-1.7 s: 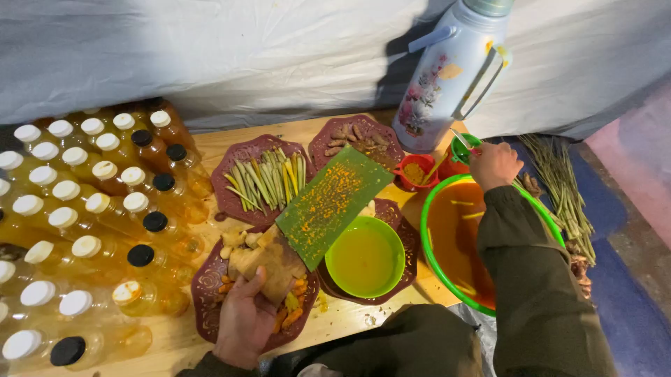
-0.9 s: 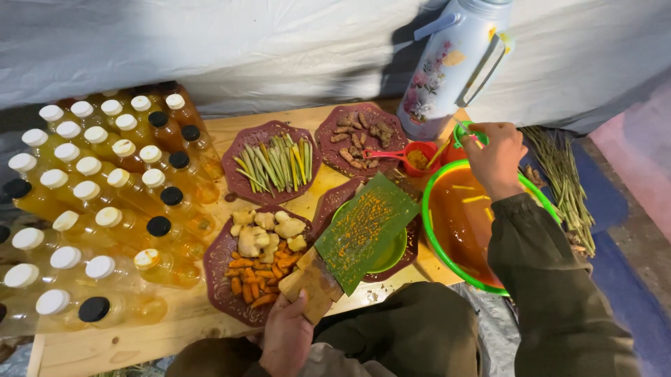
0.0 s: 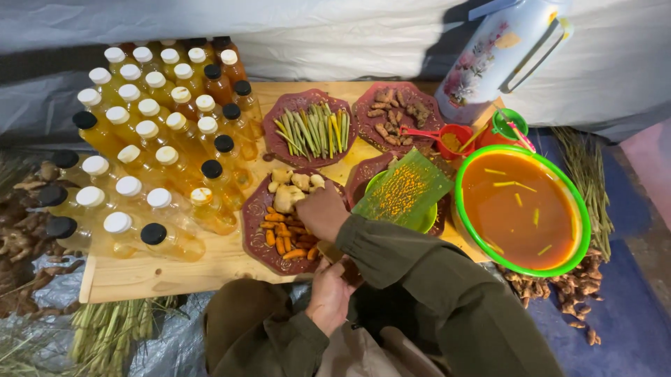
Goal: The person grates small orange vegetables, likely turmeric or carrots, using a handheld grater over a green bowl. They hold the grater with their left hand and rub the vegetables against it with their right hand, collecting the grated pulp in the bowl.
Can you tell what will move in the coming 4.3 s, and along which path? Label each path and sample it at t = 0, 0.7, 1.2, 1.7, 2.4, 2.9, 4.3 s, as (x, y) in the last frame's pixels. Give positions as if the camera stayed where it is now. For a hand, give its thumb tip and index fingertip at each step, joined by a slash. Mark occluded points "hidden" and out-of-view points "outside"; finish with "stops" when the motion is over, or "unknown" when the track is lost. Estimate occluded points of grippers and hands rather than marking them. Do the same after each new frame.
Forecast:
orange turmeric piece: hidden (425, 158) (416, 170) (387, 207) (383, 212) (419, 176) (396, 192)
left hand: (349, 264)/(345, 251) (340, 260)/(336, 251) (341, 253)/(341, 244) (340, 253)/(338, 245) (342, 256)/(339, 242) (340, 251)/(338, 238) (339, 251)/(337, 236)
right hand: (313, 210)/(313, 220) (416, 164)/(422, 146) (413, 179)/(416, 167) (396, 217)/(389, 205) (382, 219)/(385, 214) (417, 179)/(422, 175) (393, 196)/(396, 190)

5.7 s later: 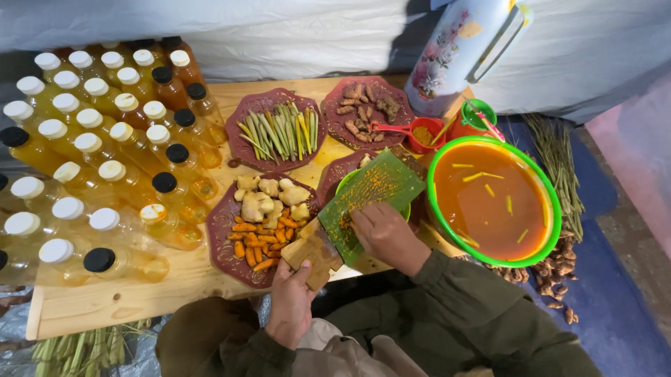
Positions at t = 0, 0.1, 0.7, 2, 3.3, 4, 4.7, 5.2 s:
orange turmeric piece: (351, 218) (348, 224) (375, 191) (340, 228) (384, 172) (341, 224) (359, 211) (392, 190)
right hand: (352, 222)/(355, 218) (345, 229)/(351, 227) (378, 190)/(383, 195) (355, 231)/(345, 226) (387, 178)/(390, 172) (343, 230)/(351, 229) (360, 218)/(369, 224) (392, 197)/(402, 195)

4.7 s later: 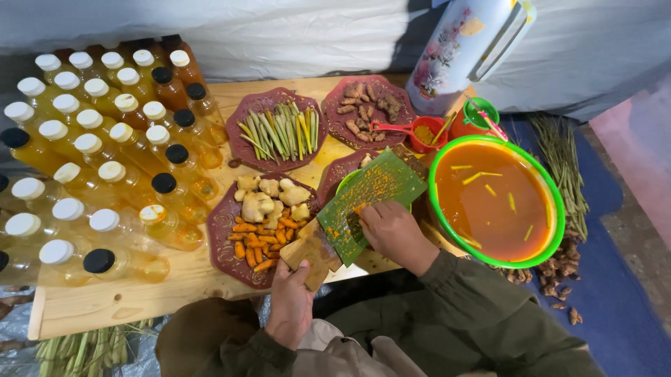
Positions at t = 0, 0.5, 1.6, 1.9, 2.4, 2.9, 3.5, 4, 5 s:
orange turmeric piece: (360, 209) (393, 188) (356, 223) (387, 185) (370, 205) (390, 169) (357, 210) (371, 183) (362, 196)
right hand: (360, 217)/(370, 223) (393, 196)/(403, 194) (359, 231)/(369, 235) (389, 192)/(395, 191) (371, 213)/(375, 214) (394, 179)/(396, 175) (359, 218)/(368, 224) (375, 192)/(379, 201) (363, 205)/(371, 215)

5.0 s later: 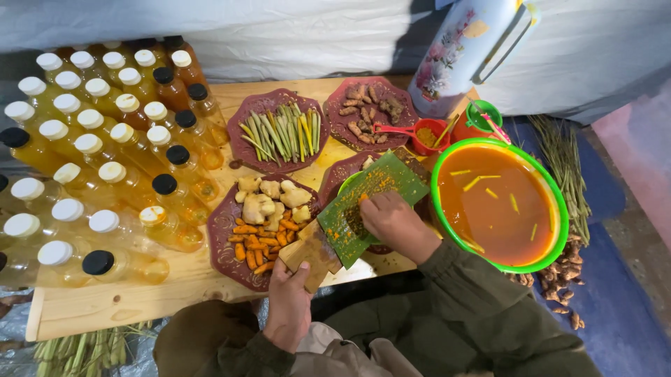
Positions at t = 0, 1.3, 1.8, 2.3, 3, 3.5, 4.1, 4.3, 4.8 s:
orange turmeric piece: (364, 199) (387, 166) (348, 207) (398, 173) (377, 198) (373, 210) (398, 199) (373, 216) (399, 191)
right hand: (364, 208)/(372, 218) (387, 172)/(393, 167) (350, 217)/(353, 216) (398, 177)/(407, 179) (377, 203)/(386, 203) (374, 217)/(380, 217) (397, 206)/(405, 201) (375, 226)/(381, 224) (398, 197)/(407, 194)

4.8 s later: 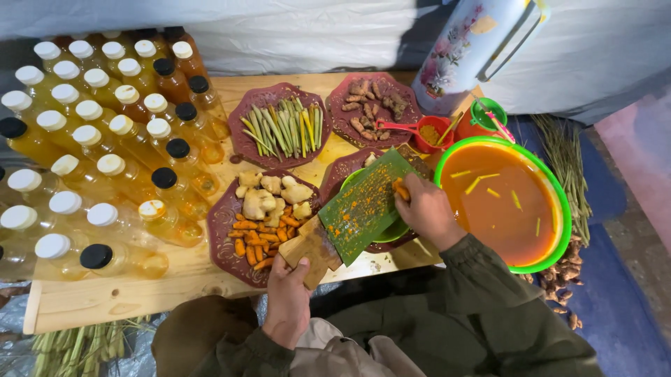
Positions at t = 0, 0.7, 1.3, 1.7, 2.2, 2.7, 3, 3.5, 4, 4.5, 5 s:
orange turmeric piece: (401, 190) (369, 216) (373, 205) (396, 180) (370, 205) (391, 177) (363, 203) (393, 173) (355, 210) (378, 180) (365, 197)
right hand: (400, 195)/(409, 192) (369, 222)/(378, 221) (372, 209)/(380, 211) (397, 185)/(402, 182) (371, 213)/(377, 211) (393, 183)/(400, 181) (367, 209)/(377, 215) (396, 176)/(400, 172) (358, 216)/(365, 213) (382, 185)/(389, 187) (366, 200)/(368, 198)

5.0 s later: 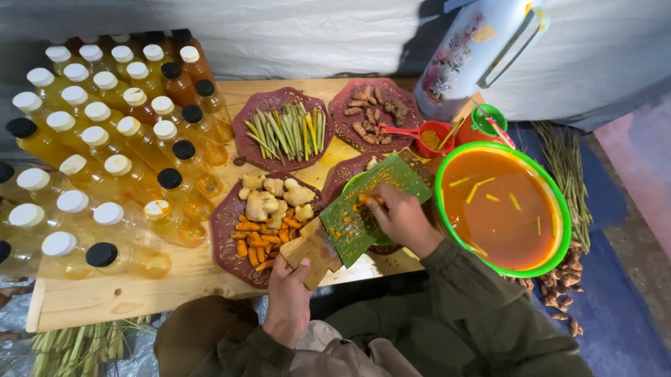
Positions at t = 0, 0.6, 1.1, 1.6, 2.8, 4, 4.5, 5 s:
orange turmeric piece: (367, 199) (360, 210) (393, 182) (352, 220) (360, 217) (371, 212) (365, 210) (368, 198)
right hand: (368, 202)/(370, 200) (361, 216)/(372, 219) (394, 185)/(399, 184) (353, 223)/(366, 231) (360, 219)/(373, 232) (371, 216)/(380, 227) (369, 210)/(369, 212) (370, 199)/(380, 207)

